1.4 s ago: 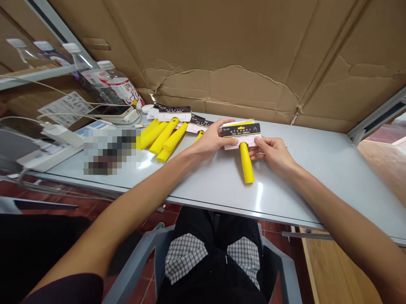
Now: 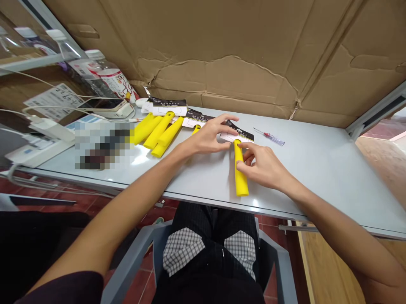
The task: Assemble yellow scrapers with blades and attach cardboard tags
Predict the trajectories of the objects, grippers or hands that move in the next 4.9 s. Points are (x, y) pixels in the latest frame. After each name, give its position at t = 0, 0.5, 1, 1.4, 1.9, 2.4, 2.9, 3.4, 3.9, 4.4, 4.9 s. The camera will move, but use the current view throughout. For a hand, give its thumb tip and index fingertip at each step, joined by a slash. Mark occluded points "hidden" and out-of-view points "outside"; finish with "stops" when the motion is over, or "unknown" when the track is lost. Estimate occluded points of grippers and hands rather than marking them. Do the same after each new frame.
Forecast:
left hand: (231, 144)/(238, 138) (231, 152)/(235, 147) (232, 148)/(236, 143) (234, 143)/(236, 142) (235, 144)/(237, 143) (231, 145)/(233, 142) (228, 167)/(229, 153) stops
right hand: (240, 165)/(234, 147) (240, 167)/(236, 160) (263, 150)/(260, 151) (265, 144)/(263, 145) (268, 143)/(267, 143) (269, 141)/(268, 142) (252, 170)/(261, 154) (251, 174)/(258, 158) stops

